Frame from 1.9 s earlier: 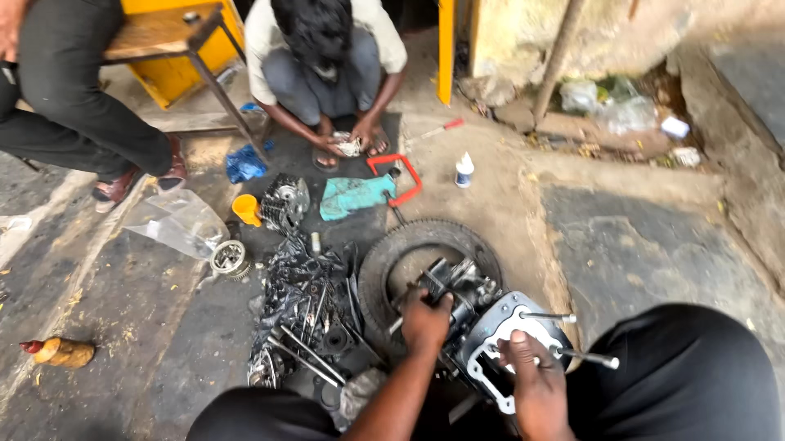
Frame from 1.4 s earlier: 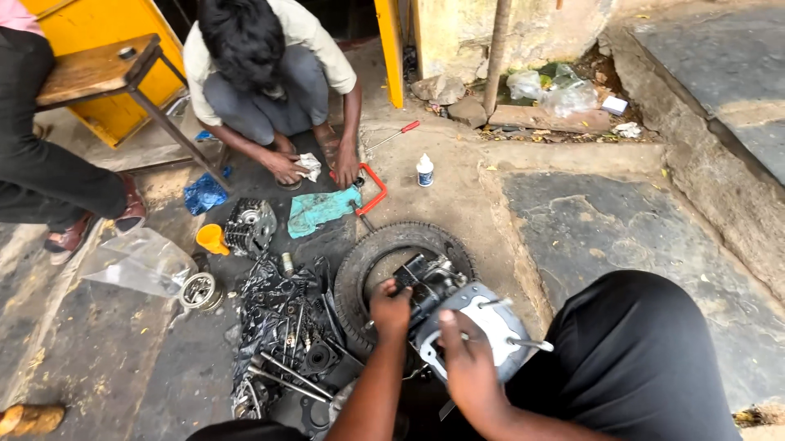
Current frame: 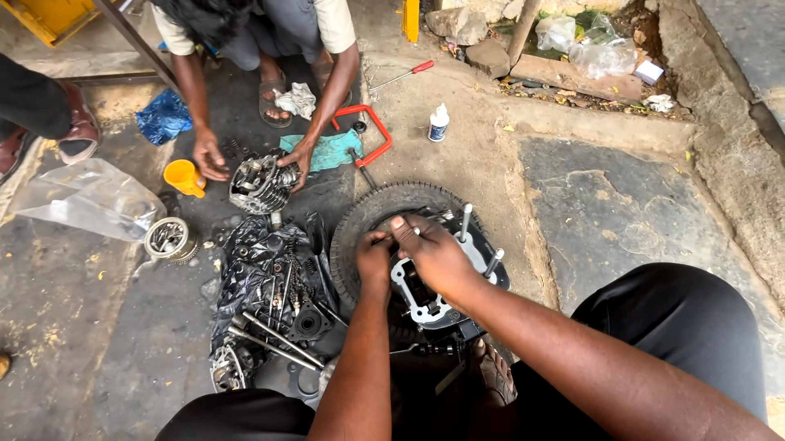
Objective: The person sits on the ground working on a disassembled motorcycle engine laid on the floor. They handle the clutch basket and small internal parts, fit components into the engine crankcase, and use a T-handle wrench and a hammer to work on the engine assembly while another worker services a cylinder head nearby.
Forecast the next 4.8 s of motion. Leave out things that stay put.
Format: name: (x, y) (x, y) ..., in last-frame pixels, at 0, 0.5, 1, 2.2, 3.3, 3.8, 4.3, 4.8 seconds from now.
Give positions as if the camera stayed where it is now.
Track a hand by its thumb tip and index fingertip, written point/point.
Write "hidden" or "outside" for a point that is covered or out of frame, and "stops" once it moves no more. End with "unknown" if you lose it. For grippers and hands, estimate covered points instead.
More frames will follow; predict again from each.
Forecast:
engine crankcase with finned cylinder and studs: (444, 284) (438, 279) (444, 270) (448, 266) (444, 259) stops
left hand: (387, 240)/(386, 237) (391, 242)/(378, 231) (385, 232)/(382, 242) (353, 313)/(331, 283) (359, 288)/(345, 277) (355, 290)/(339, 276) stops
right hand: (395, 222)/(389, 232) (398, 203)/(396, 223) (395, 200)/(399, 210) (467, 290)/(455, 287) (467, 251)/(462, 247) (445, 273)/(448, 269) (448, 278)/(447, 271) (457, 284)/(444, 275)

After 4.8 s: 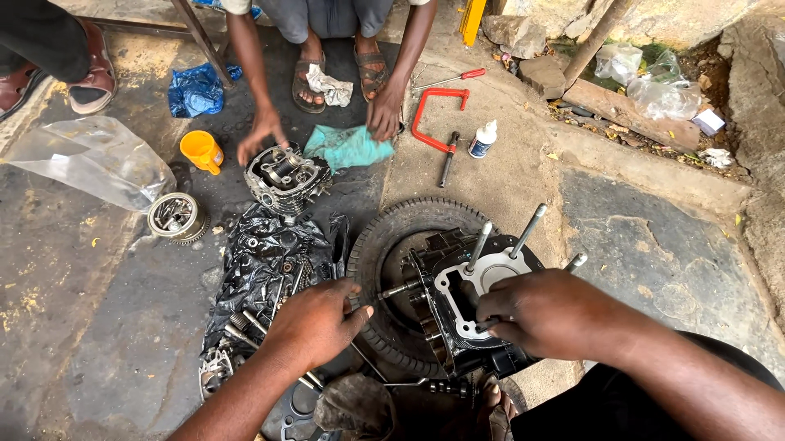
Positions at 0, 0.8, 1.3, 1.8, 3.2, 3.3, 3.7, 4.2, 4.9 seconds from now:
engine crankcase with finned cylinder and studs: (476, 298) (477, 297) (477, 297) (471, 315) (473, 322) (473, 318) (475, 318) (463, 315) (440, 315)
left hand: (370, 315)/(353, 294) (368, 311)/(353, 287) (434, 292)/(405, 281) (441, 324)/(409, 302) (433, 310)/(426, 280) (441, 309)/(433, 281) (442, 312)/(435, 285) (425, 321)/(428, 301) (358, 314)/(381, 311)
right hand: (492, 333)/(477, 318) (479, 324)/(467, 296) (501, 176)/(470, 193) (497, 292)/(515, 317) (482, 315)/(502, 333) (544, 302)/(507, 314) (496, 233)/(509, 227) (486, 248)/(495, 247) (461, 251)/(470, 246)

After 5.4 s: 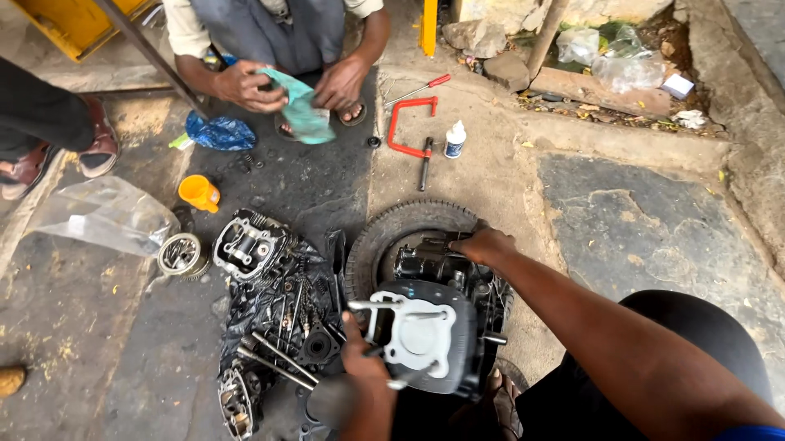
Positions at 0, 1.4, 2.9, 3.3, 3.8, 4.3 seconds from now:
engine crankcase with finned cylinder and studs: (432, 312) (427, 296) (407, 282) (400, 283) (388, 284) (388, 284)
dark triangular metal plate: (318, 345) (318, 345) (318, 345) (318, 345) (318, 345) (320, 365)
left hand: (343, 318)/(372, 314) (317, 286)/(340, 277) (321, 286)/(321, 290) (308, 310)/(291, 297) (238, 311)/(224, 296) (221, 290)/(210, 281)
right hand: (448, 248)/(475, 235) (450, 230)/(473, 224) (402, 227)/(423, 207) (400, 231)/(419, 211) (359, 257)/(358, 237) (337, 401)/(330, 391)

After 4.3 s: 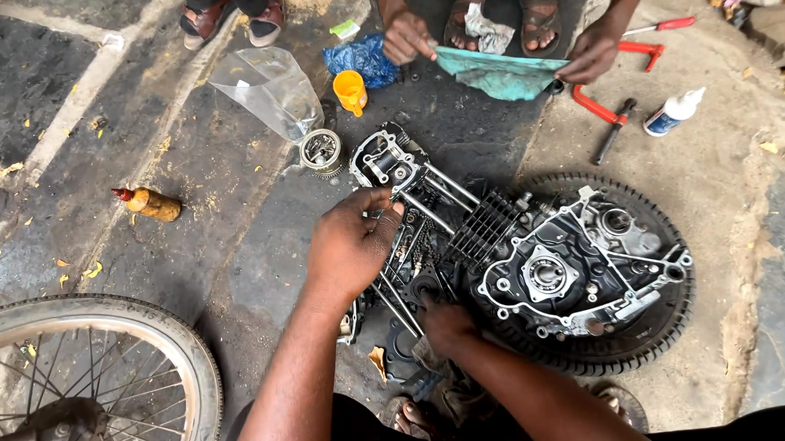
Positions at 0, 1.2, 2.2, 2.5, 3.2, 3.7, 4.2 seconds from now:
dark triangular metal plate: (426, 289) (533, 263) (549, 265) stops
left hand: (401, 207)/(387, 191) (517, 268)/(514, 257) (518, 250)/(507, 233) stops
right hand: (435, 329)/(429, 317) (557, 266)/(543, 250) (553, 284)/(558, 257) (550, 281)/(561, 258) (551, 283)/(565, 262) (561, 284)/(561, 262) (591, 284)/(544, 262)

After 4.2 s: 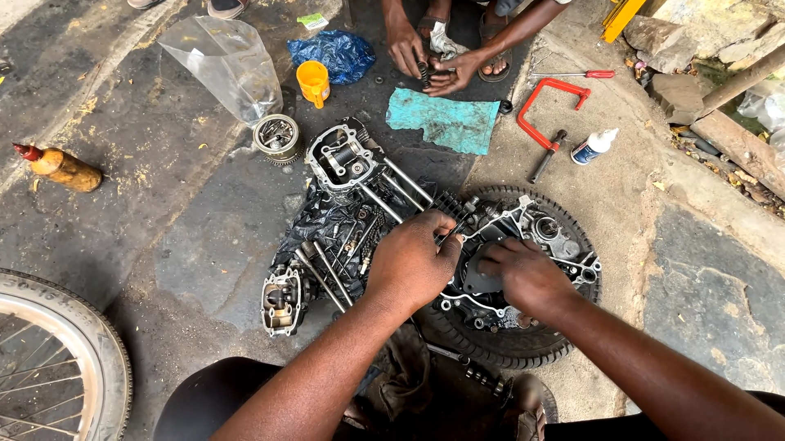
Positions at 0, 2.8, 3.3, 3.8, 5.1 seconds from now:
dark triangular metal plate: (482, 271) hidden hidden (499, 263) (499, 263)
round metal flywheel holding bolts: (277, 136) (277, 136) (272, 132) (282, 133) (341, 177)
left hand: (457, 240)/(447, 227) (251, 169)/(255, 183) (262, 152)/(266, 161) (265, 152)/(257, 157) (315, 195)/(289, 165)

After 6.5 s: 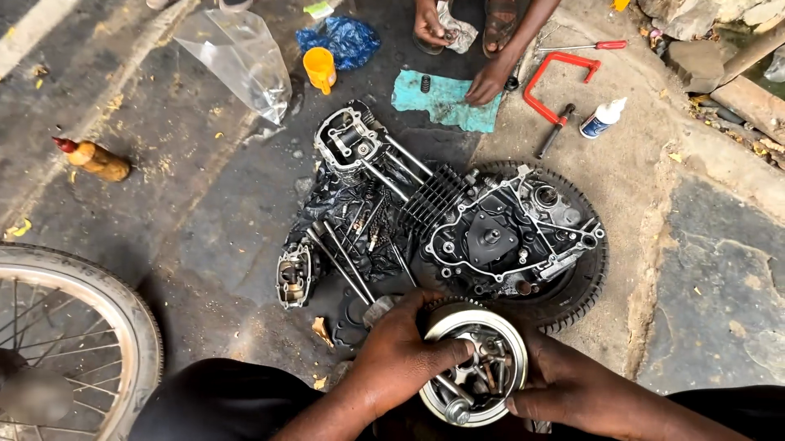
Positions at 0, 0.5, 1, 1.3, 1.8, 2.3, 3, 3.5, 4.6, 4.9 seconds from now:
round metal flywheel holding bolts: (473, 366) (477, 364) (473, 356) (474, 357) (476, 369) (492, 382) (500, 397) (494, 381) (483, 350) (488, 352)
left hand: (469, 351)/(449, 304) (483, 359)/(450, 315) (478, 345)/(437, 309) (477, 345)/(438, 313) (472, 333)/(439, 316) (470, 318)/(462, 334) (483, 331)/(472, 352) (481, 330)/(465, 327) (469, 332)/(442, 314) (471, 332)/(447, 310)
right hand: (503, 404)/(470, 318) (505, 402)/(476, 314) (490, 384)/(489, 365) (497, 387)/(491, 359) (518, 395)/(502, 370) (496, 372)/(494, 318) (502, 357)/(500, 339) (514, 364)/(516, 349) (469, 393)/(472, 378) (487, 391)/(482, 380)

